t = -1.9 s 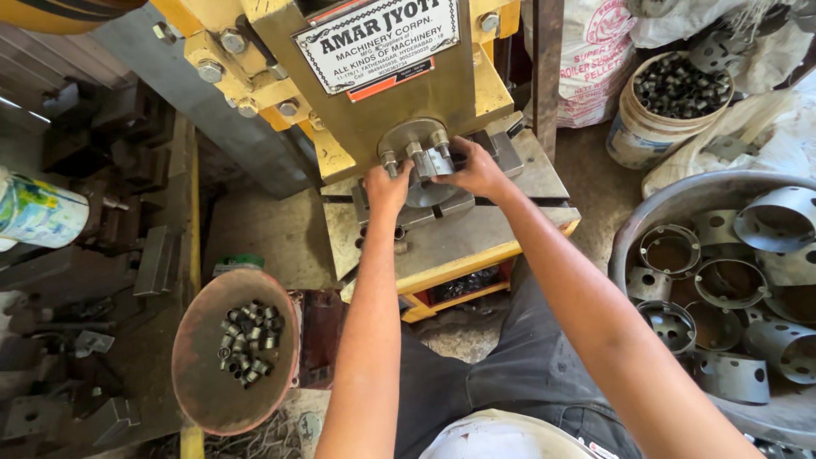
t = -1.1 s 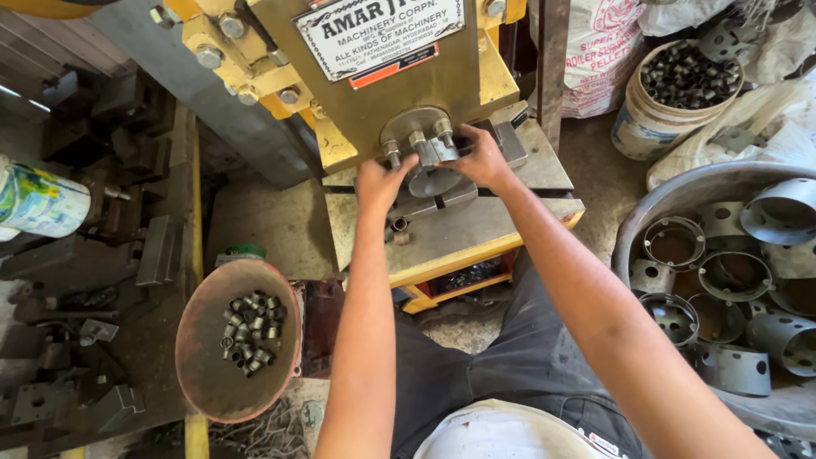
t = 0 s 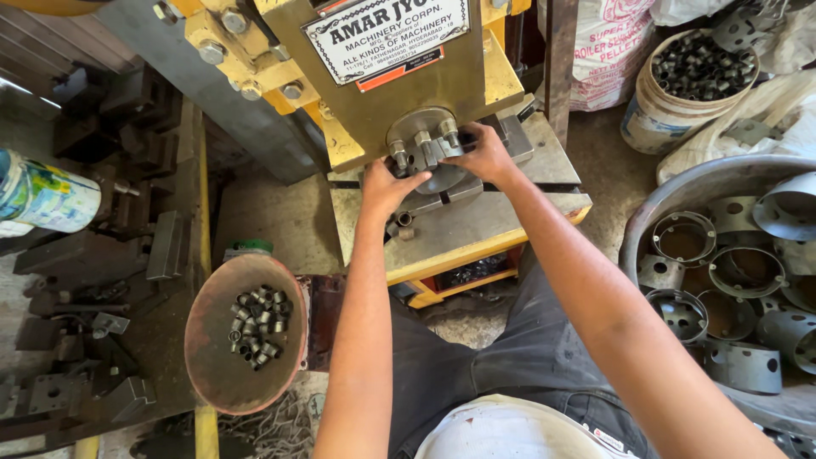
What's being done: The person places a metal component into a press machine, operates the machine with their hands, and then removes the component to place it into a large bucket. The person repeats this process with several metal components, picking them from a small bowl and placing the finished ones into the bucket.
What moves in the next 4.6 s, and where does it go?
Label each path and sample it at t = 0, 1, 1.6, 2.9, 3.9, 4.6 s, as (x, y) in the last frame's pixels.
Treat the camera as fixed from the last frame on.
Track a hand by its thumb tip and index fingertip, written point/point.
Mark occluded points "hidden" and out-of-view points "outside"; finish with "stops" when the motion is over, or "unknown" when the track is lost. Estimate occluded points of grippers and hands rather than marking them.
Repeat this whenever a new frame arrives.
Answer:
perforated metal cylinder: (436, 161) (410, 286) (442, 245) (439, 159) stops
small metal bushing: hidden hidden (272, 329) (400, 163) hidden hidden
left hand: (428, 179)/(408, 163) (291, 349)/(269, 338) (291, 332)/(283, 329) (418, 153)/(411, 157) (425, 150)/(412, 146) (430, 175)/(402, 147)
right hand: (445, 162)/(453, 135) (425, 306)/(425, 259) (450, 268)/(463, 219) (445, 169)/(453, 128) (444, 166)/(459, 131) (451, 161)/(457, 139)

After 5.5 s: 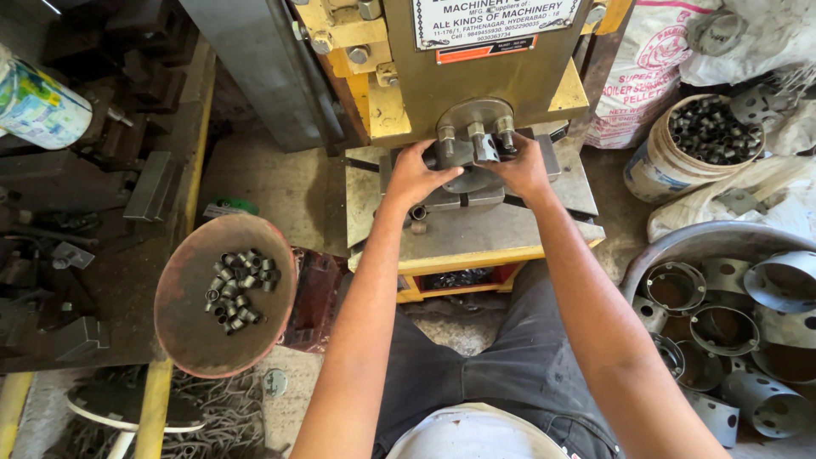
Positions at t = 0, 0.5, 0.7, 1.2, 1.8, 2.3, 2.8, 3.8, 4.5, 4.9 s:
perforated metal cylinder: (474, 157) (474, 158) (476, 158) (443, 232) (378, 300) (388, 292) (466, 194) (475, 159) (467, 163) (469, 163)
small metal bushing: hidden hidden hidden hidden hidden hidden (353, 246) (435, 155) hidden hidden
left hand: (461, 173)/(438, 140) (460, 173)/(444, 142) (463, 172)/(442, 138) (409, 260)/(386, 218) (259, 320)/(235, 311) (250, 325)/(234, 317) (361, 259)/(349, 240) (459, 150)/(442, 150) stops
right hand: (480, 162)/(490, 143) (485, 161)/(492, 141) (486, 161)/(493, 141) (458, 257)/(464, 210) (414, 323)/(379, 310) (428, 315)/(397, 301) (470, 218)/(495, 171) (474, 173)/(493, 135) (478, 165)/(502, 132) (481, 164)/(497, 138)

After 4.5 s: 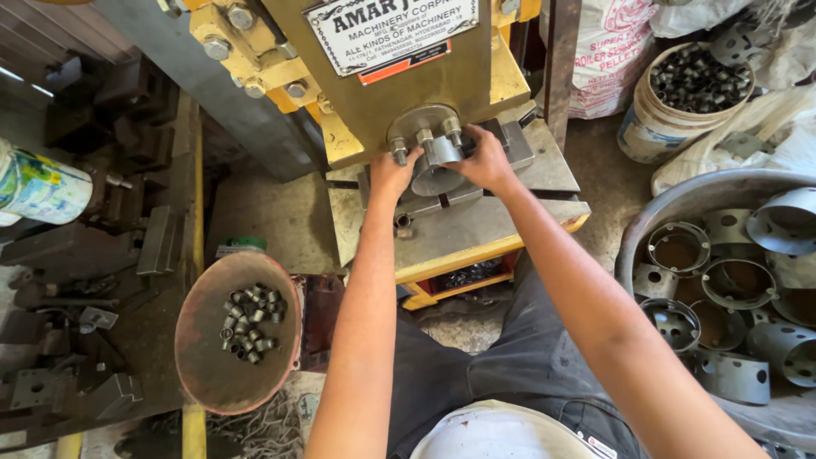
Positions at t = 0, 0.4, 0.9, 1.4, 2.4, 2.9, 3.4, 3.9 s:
perforated metal cylinder: (436, 162) (439, 162) (437, 160) (437, 158) (433, 161) (434, 176) (559, 258) outside
left hand: (420, 148)/(407, 156) (423, 148)/(408, 158) (424, 149)/(413, 148) (430, 173)/(409, 149) (426, 176)/(400, 152) (424, 206)/(388, 172) (491, 236)/(481, 217) (544, 298)/(550, 276)
right hand: (445, 163)/(463, 125) (448, 161)/(460, 132) (446, 159)/(456, 133) (447, 159)/(454, 135) (446, 167)/(458, 134) (450, 194)/(449, 140) (583, 269)/(581, 262) outside

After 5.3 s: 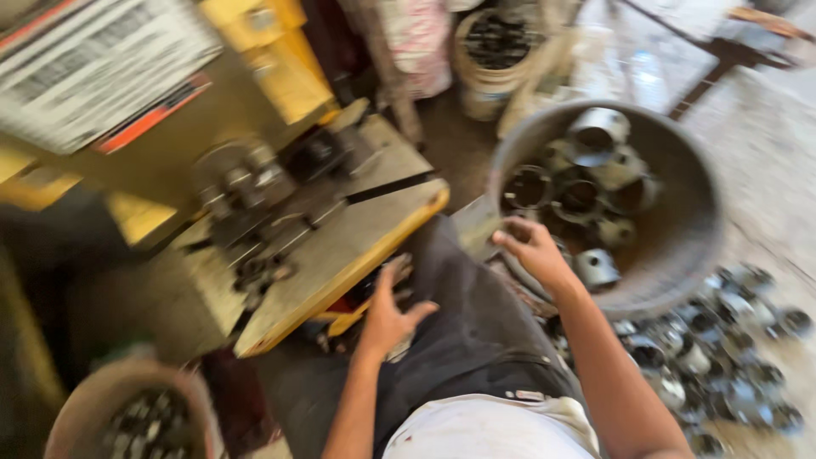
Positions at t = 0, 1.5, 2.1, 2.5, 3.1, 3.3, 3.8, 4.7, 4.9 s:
perforated metal cylinder: (482, 229) (276, 216) (279, 201) (280, 197) (286, 192) (286, 192) (286, 191) (274, 202) (276, 199)
small metal bushing: hidden (169, 431) (240, 214) hidden hidden hidden hidden hidden hidden
left hand: (434, 304)/(403, 258) (190, 409)/(162, 419) (262, 199)/(245, 195) (272, 193)/(261, 192) (274, 181)/(265, 186) (274, 182)/(264, 184) (278, 178)/(264, 180) (287, 215)/(253, 191) (286, 213)/(247, 188)
right hand: (497, 237)/(493, 230) (313, 220)/(311, 165) (301, 199)/(295, 165) (293, 199)/(290, 157) (296, 200)/(292, 153) (298, 192)/(292, 157) (301, 187)/(298, 156) (297, 190)/(295, 162) (297, 189)/(296, 163)

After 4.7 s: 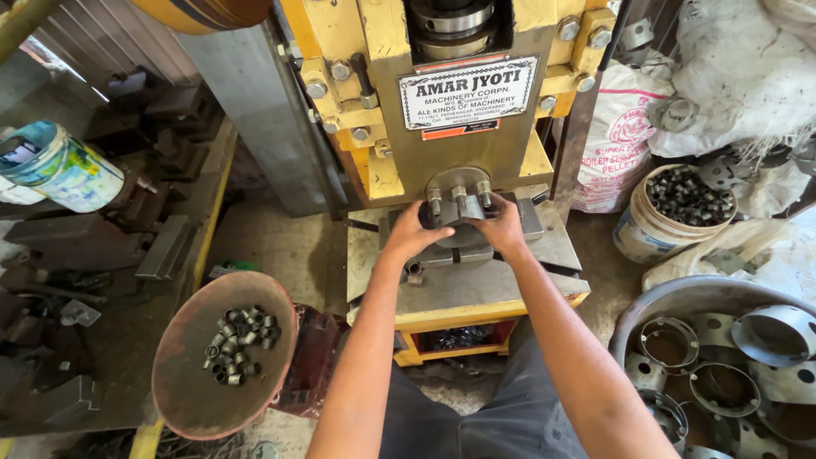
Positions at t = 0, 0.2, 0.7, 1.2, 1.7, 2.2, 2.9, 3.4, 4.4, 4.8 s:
perforated metal cylinder: (460, 218) (462, 217) (462, 217) (462, 217) (437, 296) (411, 335) (458, 224) (464, 217) stops
small metal bushing: hidden hidden hidden hidden hidden hidden (387, 255) (427, 208) hidden hidden
left hand: (451, 233)/(435, 203) (448, 231)/(430, 198) (447, 230)/(433, 203) (448, 230)/(432, 202) (407, 322)/(384, 286) (258, 372)/(254, 355) (401, 257)/(394, 246) (443, 202)/(440, 198) (457, 197)/(442, 204) (456, 202)/(443, 210)
right hand: (467, 219)/(475, 198) (467, 218)/(476, 199) (467, 219)/(473, 203) (469, 219)/(479, 198) (448, 313)/(454, 278) (422, 350)/(426, 309) (468, 230)/(483, 202) (469, 228)/(477, 202) (473, 220)/(481, 198) (475, 220)/(481, 199)

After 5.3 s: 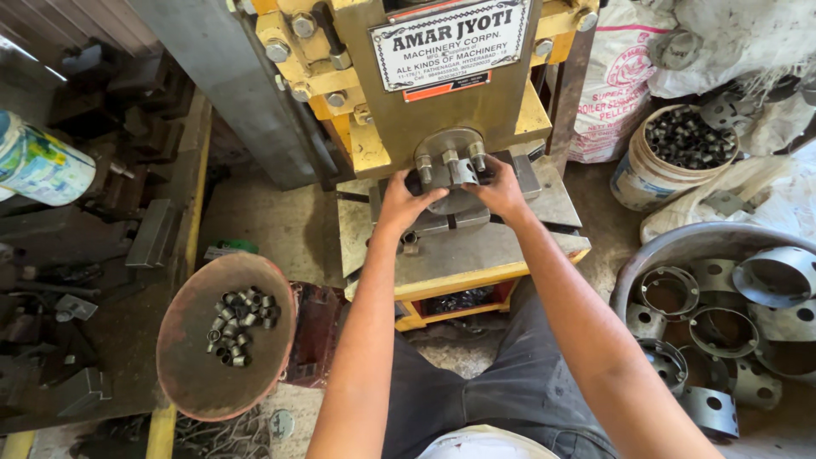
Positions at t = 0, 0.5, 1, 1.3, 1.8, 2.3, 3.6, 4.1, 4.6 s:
perforated metal cylinder: (455, 182) (454, 181) (451, 183) (452, 184) (446, 216) (416, 274) (459, 271) (446, 189) (453, 186)
small metal bushing: hidden hidden hidden hidden hidden hidden (333, 299) (406, 192) (407, 180)
left hand: (444, 192)/(416, 165) (444, 190)/(420, 168) (443, 192)/(426, 169) (446, 198)/(428, 170) (438, 238)/(402, 194) (289, 304)/(256, 302) (355, 297)/(338, 292) (420, 197)/(401, 179) (431, 173)/(421, 173)
right hand: (463, 186)/(467, 164) (462, 186)/(466, 164) (463, 186)/(467, 166) (462, 188)/(466, 166) (460, 239)/(483, 179) (425, 302)/(439, 247) (464, 292)/(488, 248) (459, 199)/(474, 167) (455, 191)/(472, 155)

